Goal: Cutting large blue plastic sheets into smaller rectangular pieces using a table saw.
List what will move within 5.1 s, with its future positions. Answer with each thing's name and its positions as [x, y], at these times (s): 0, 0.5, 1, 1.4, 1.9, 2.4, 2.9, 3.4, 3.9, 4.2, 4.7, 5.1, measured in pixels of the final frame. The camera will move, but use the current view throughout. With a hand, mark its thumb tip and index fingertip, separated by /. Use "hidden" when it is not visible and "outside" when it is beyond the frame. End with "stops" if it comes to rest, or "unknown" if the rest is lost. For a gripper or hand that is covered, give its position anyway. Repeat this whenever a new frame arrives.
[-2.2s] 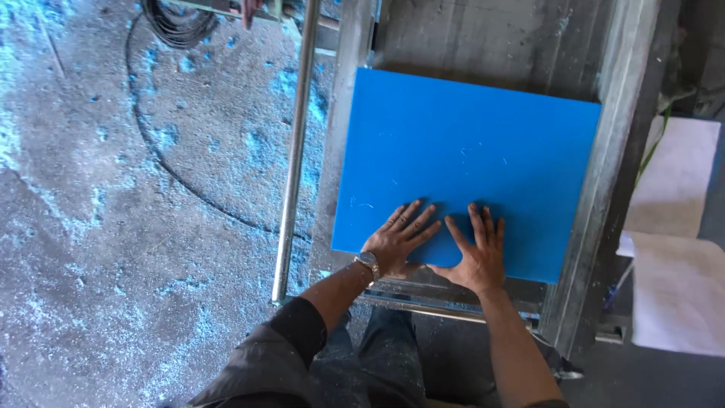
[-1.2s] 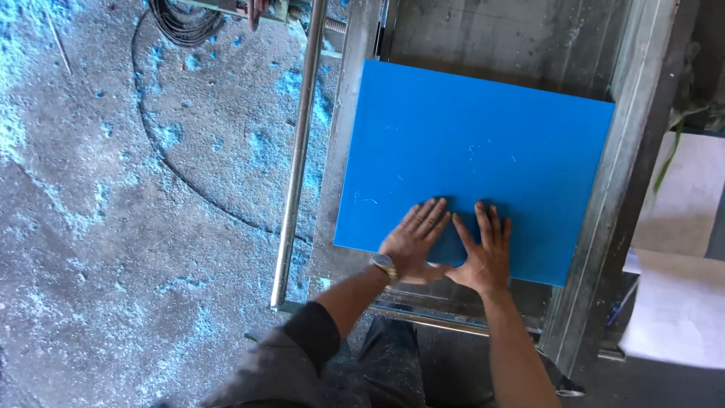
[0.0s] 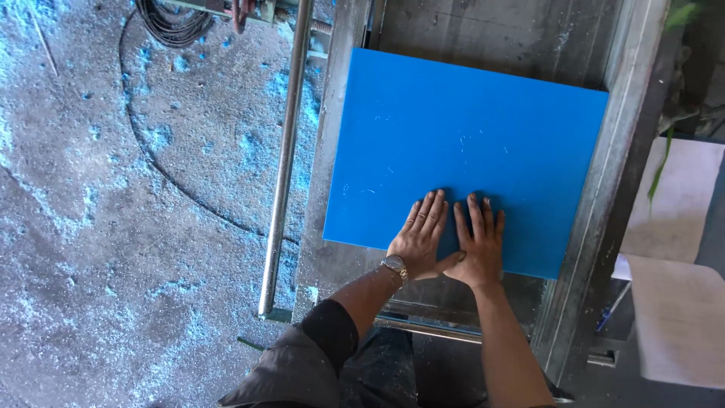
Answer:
blue rectangular plastic sheet: [463, 162] [468, 152] [471, 142] [475, 131] [473, 114] [478, 95] [483, 82] [486, 65] [491, 47] [498, 32] [505, 6] outside
left hand: [462, 256]/[443, 201] [465, 247]/[447, 193] [468, 236]/[451, 183] [471, 229]/[453, 174] [474, 215]/[455, 159] [477, 200]/[458, 145] [482, 188]/[461, 133] [484, 175]/[463, 119] [486, 157]/[466, 102] [489, 146]/[469, 92] [493, 121]/[475, 66] [500, 101]/[483, 48]
right hand: [439, 249]/[457, 207] [440, 247]/[460, 197] [445, 234]/[464, 187] [444, 228]/[465, 178] [451, 216]/[466, 165] [450, 201]/[470, 150] [455, 191]/[474, 139] [459, 177]/[476, 124] [459, 158]/[480, 106] [463, 146]/[483, 95] [475, 123]/[489, 71] [468, 109]/[494, 49]

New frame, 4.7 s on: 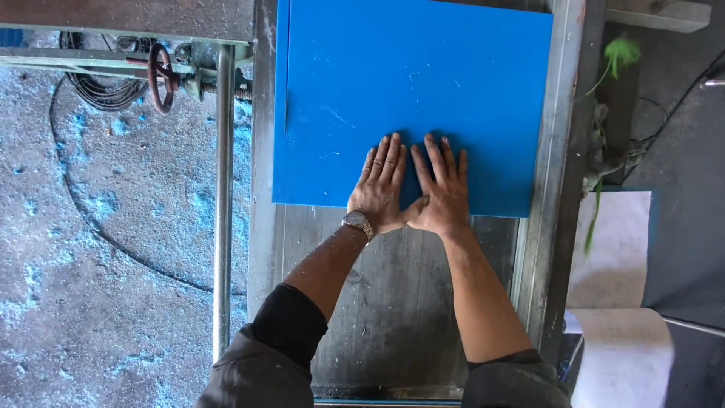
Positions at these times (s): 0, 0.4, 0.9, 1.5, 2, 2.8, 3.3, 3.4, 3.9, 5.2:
blue rectangular plastic sheet: [412, 104] [414, 90] [413, 68] [419, 24] outside outside stops
left hand: [426, 198]/[402, 144] [430, 178]/[406, 127] [412, 262]/[398, 223] [413, 266]/[399, 224] [397, 255]/[398, 230] [389, 377]/[384, 348] outside outside outside outside
right hand: [412, 195]/[416, 148] [402, 182]/[418, 127] [390, 173]/[417, 103] [393, 128]/[422, 52] outside [432, 246]/[447, 224] [327, 332]/[358, 316] [291, 345]/[322, 331] [135, 384]/[144, 359] [146, 235]/[160, 245]

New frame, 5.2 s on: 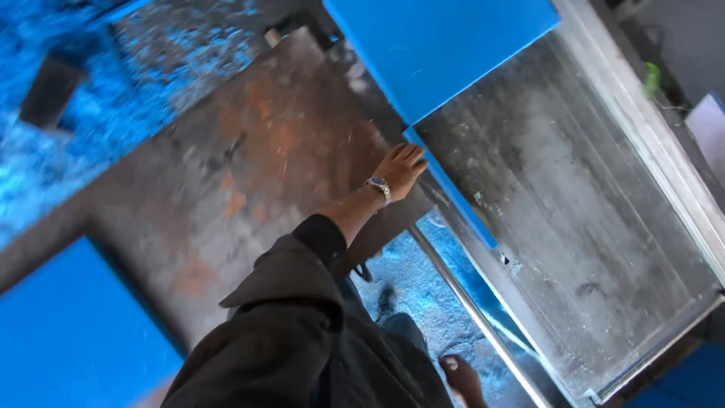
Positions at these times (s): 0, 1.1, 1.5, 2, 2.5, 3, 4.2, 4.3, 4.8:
blue rectangular plastic sheet: [436, 40] [436, 40] [446, 33] [381, 91] [250, 255] [143, 357] [192, 279] [191, 280] [177, 287]
thin blue plastic strip: [451, 188] outside [143, 58] stops
blue rectangular plastic sheet: [77, 340] [77, 340] [77, 340] [77, 340] [77, 340] [77, 340] [77, 340] [77, 340] [124, 309]
left hand: [412, 178]/[421, 163] [284, 85]/[281, 74] [354, 19]/[340, 41] [298, 140]/[294, 143] [133, 335]/[152, 328] outside outside outside outside
right hand: [440, 357]/[446, 357] [316, 206]/[345, 164] [314, 210]/[346, 165] [328, 236]/[326, 222] [295, 300]/[300, 296] [244, 349]/[235, 346] [187, 331]/[211, 334] [176, 324]/[204, 315] [125, 313]/[168, 300]

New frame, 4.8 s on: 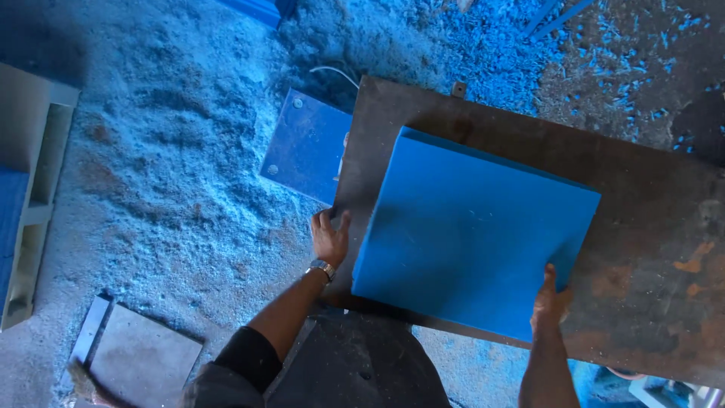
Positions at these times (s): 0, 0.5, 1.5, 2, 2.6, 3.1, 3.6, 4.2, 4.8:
blue rectangular plastic sheet: [473, 232] [383, 205] [383, 199] [292, 111] outside outside outside outside outside
blue rectangular plastic sheet: [473, 229] [402, 208] [408, 209] [372, 170] [271, 72] [253, 47] hidden hidden hidden
left hand: [350, 217]/[333, 210] [291, 180]/[289, 168] [303, 178]/[309, 154] [249, 88]/[254, 120] outside outside outside outside outside
right hand: [546, 267]/[563, 283] [443, 252]/[459, 271] [474, 251]/[471, 263] unknown

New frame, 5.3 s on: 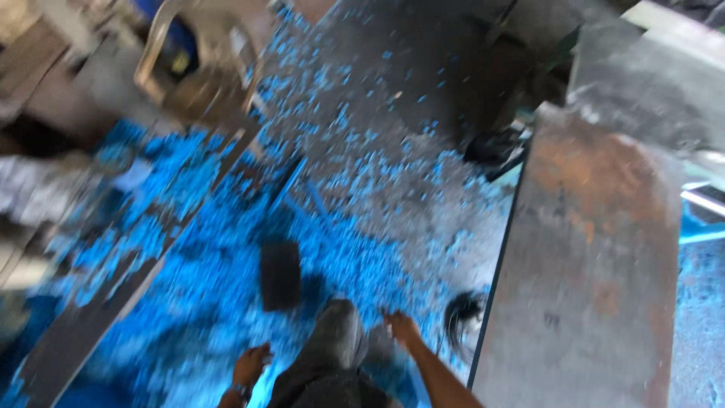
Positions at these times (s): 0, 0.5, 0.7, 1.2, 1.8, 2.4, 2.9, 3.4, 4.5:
left hand: [269, 340]/[272, 342] [337, 191]/[334, 195] [371, 137]/[375, 134] [352, 79]/[352, 87] outside outside outside outside outside
right hand: [389, 319]/[384, 320] [433, 233]/[432, 236] [438, 175]/[438, 182] [440, 86]/[439, 90] outside/[451, 5] outside outside outside outside

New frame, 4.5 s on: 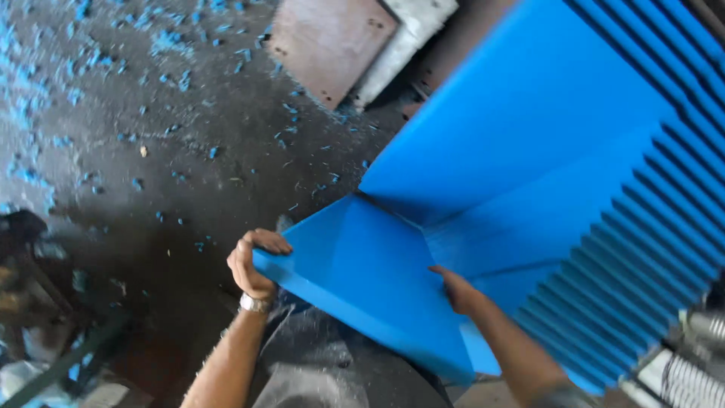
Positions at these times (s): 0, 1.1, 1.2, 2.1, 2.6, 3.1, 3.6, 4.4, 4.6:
long blue plastic sheet: [368, 278] [167, 163] [133, 150] outside outside outside outside outside outside
left hand: [239, 244]/[271, 248] outside outside unknown
right hand: [434, 275]/[439, 283] [240, 125]/[257, 141] [206, 105]/[227, 129] outside outside outside outside outside outside

